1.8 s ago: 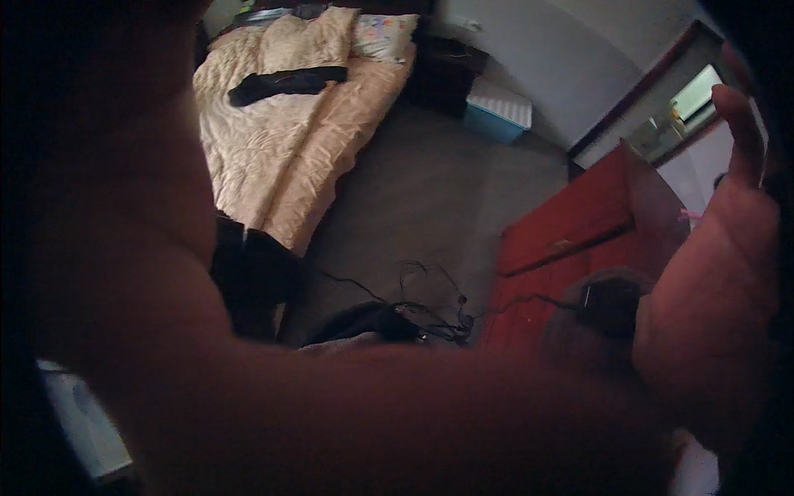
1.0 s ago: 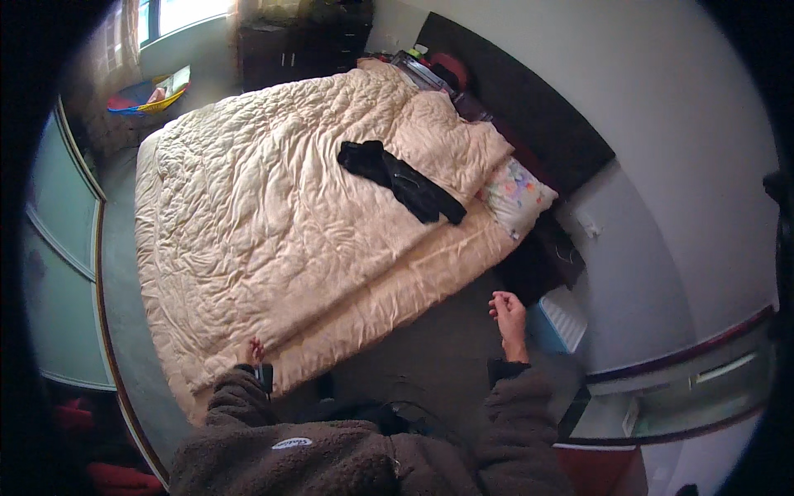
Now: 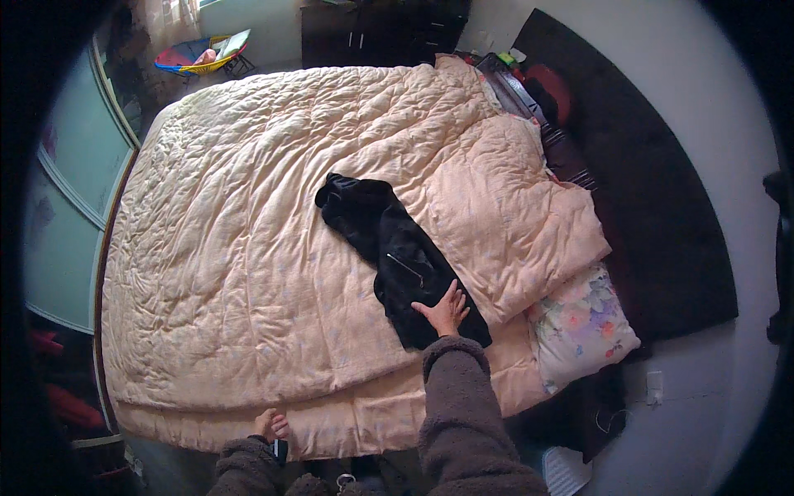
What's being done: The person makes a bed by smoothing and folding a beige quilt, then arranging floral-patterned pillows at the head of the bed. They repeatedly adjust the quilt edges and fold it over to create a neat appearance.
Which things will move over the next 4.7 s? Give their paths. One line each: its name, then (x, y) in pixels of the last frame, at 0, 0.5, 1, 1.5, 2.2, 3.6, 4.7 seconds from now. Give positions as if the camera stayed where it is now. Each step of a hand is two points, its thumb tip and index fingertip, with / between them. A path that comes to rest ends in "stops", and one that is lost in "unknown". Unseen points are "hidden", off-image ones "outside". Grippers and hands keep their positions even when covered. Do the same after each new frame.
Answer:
black zippered garment: (399, 254) (387, 306) outside hidden hidden hidden hidden
beige quilt: (304, 236) (304, 236) (304, 236) (304, 236) (304, 236) (366, 201) (489, 240)
left hand: (272, 409)/(276, 413) (300, 390)/(301, 387) outside outside (260, 433)/(266, 435) (329, 372)/(332, 368) (283, 443)/(290, 434)
right hand: (414, 307)/(454, 285) (392, 392)/(400, 386) outside unknown

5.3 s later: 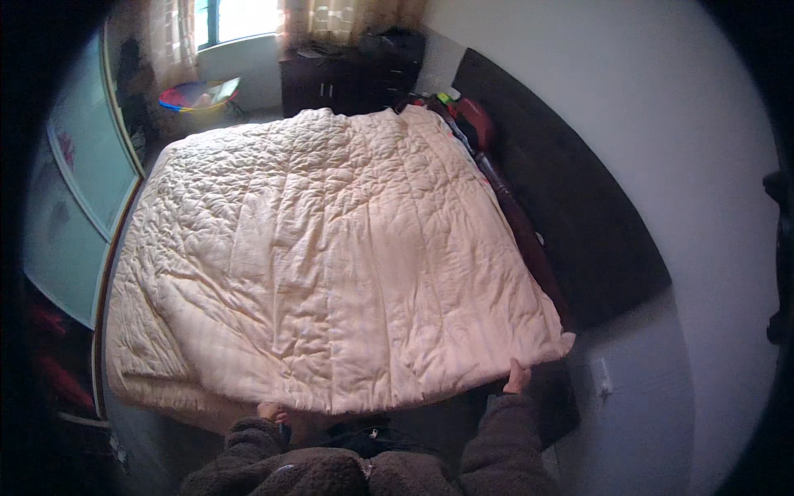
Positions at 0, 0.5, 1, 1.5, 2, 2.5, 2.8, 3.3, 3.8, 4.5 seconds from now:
beige quilt: (329, 254) (346, 257) (344, 269) (315, 318) (275, 243) (275, 243) (275, 243) (275, 243) (185, 283) (139, 289)
left hand: (274, 403)/(275, 404) (270, 427)/(272, 428) (276, 422)/(279, 423) (221, 398)/(223, 401) (144, 406)/(149, 405) (94, 452)/(98, 450) unknown
right hand: (515, 358)/(519, 356) (520, 345)/(518, 353) (525, 353)/(516, 358) (549, 355)/(552, 356) outside unknown

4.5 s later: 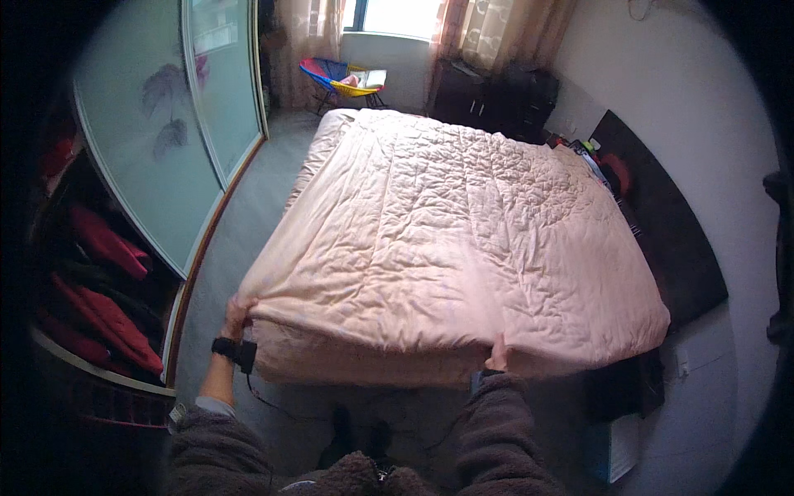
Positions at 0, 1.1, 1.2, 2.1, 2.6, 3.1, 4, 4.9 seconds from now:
beige quilt: (453, 236) (438, 256) (436, 257) (418, 252) (462, 242) stops
left hand: (255, 301)/(255, 297) (266, 352)/(254, 338) (270, 349)/(256, 334) (264, 334)/(255, 327) (242, 346)/(240, 342) (170, 344)/(172, 345) (218, 211)/(220, 213) (284, 139)/(284, 142)
right hand: (503, 332)/(504, 330) (442, 386)/(440, 388) (442, 385)/(440, 387) (416, 396)/(413, 403) (381, 335)/(391, 333) (278, 329)/(301, 331) (305, 261)/(313, 273) (327, 208)/(321, 212)

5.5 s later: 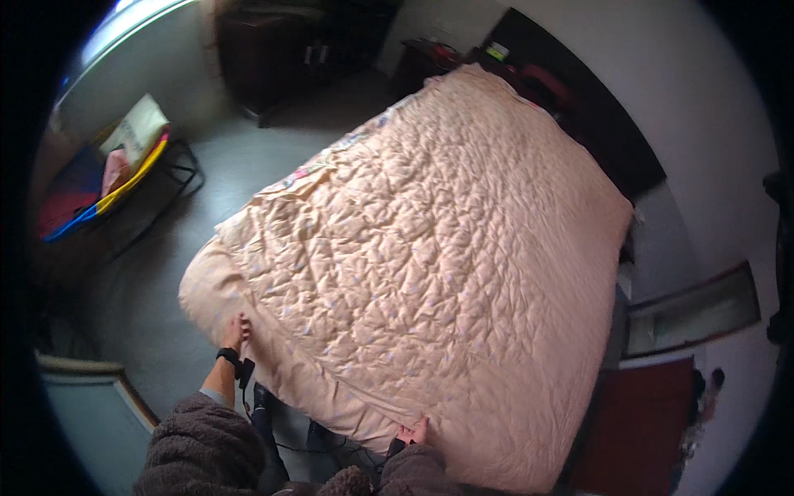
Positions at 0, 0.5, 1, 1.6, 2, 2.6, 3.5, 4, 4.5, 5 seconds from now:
beige quilt: (447, 260) (435, 259) (446, 255) (445, 257) (436, 244) (431, 239) (429, 281) (477, 319) (493, 330) (517, 320)
left hand: (237, 312)/(245, 315) (255, 250)/(252, 257) (210, 268)/(213, 262) (225, 298)/(209, 291) (234, 240)/(222, 228) (218, 228)/(212, 232) (236, 300)/(243, 260) (312, 342)/(327, 317) (372, 402)/(380, 379) (477, 418)/(484, 402)
right hand: (429, 418)/(419, 415) (444, 431)/(431, 429) (449, 448)/(433, 447) (410, 436)/(408, 445) (462, 382)/(469, 386) (341, 298)/(342, 290) (395, 341)/(411, 323) (417, 469)/(419, 467) (475, 488)/(478, 491) (518, 442)/(532, 431)

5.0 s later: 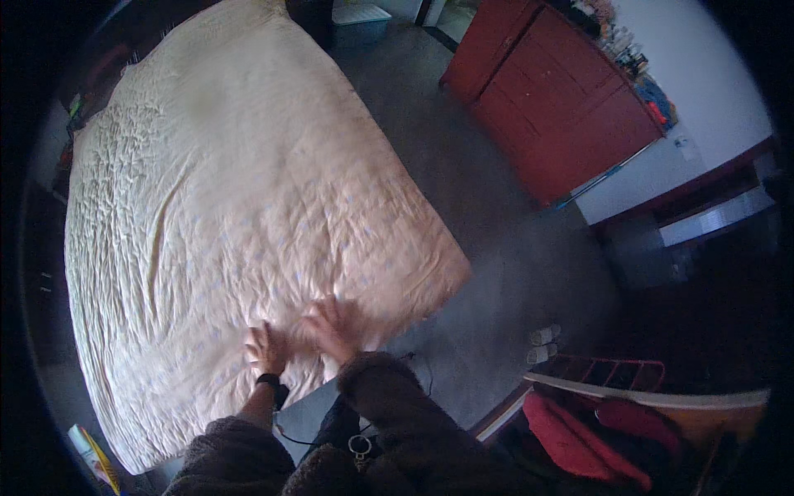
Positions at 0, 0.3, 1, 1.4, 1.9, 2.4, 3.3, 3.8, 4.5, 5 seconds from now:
beige quilt: (242, 229) (242, 229) (242, 229) (242, 229) (242, 229) (242, 229) (242, 229) (203, 104) (209, 121) (213, 264)
left hand: (284, 341)/(268, 324) (354, 343)/(338, 312) (389, 336)/(379, 323) (355, 253)/(330, 254) (383, 248)/(375, 256) (353, 158)/(334, 163) (315, 91)/(294, 105) (303, 83)/(293, 100) (299, 65)/(287, 71) (373, 83)/(376, 91)
right hand: (312, 338)/(302, 314) (469, 308)/(480, 286) (488, 312)/(482, 308) (511, 215)/(509, 216) (456, 145)/(455, 147) (400, 69)/(398, 69) (289, 79)/(271, 87) (243, 15)/(228, 11) (256, 21)/(244, 23) (244, 67)/(229, 65)

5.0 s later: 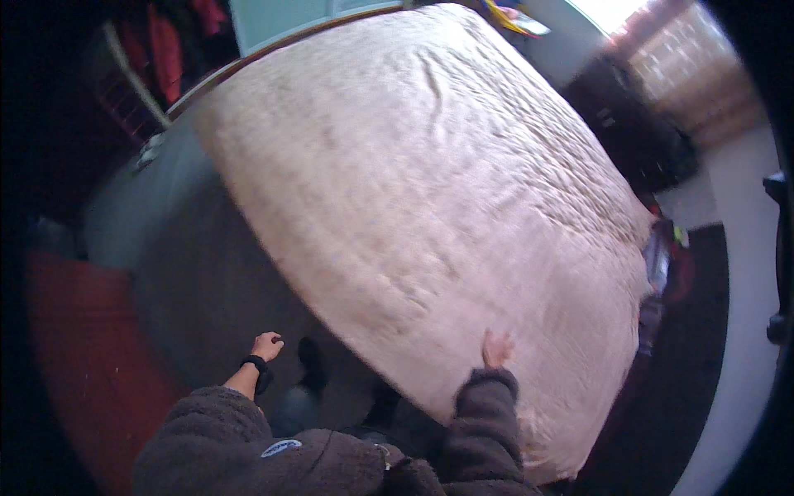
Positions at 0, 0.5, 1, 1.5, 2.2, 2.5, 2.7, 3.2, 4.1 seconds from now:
left hand: (281, 343)/(277, 338) (203, 338)/(203, 337) (159, 250)/(159, 250) (127, 170)/(127, 172) (202, 64)/(202, 66) (232, 46)/(232, 49) (262, 30)/(262, 32) outside/(336, 0) outside
right hand: (485, 332)/(511, 330) (323, 206)/(334, 206) (273, 160)/(288, 169) (248, 81)/(263, 90) (281, 104)/(288, 119) (286, 85)/(290, 97) (299, 59)/(302, 67) (362, 64)/(360, 78) (448, 20)/(451, 29)

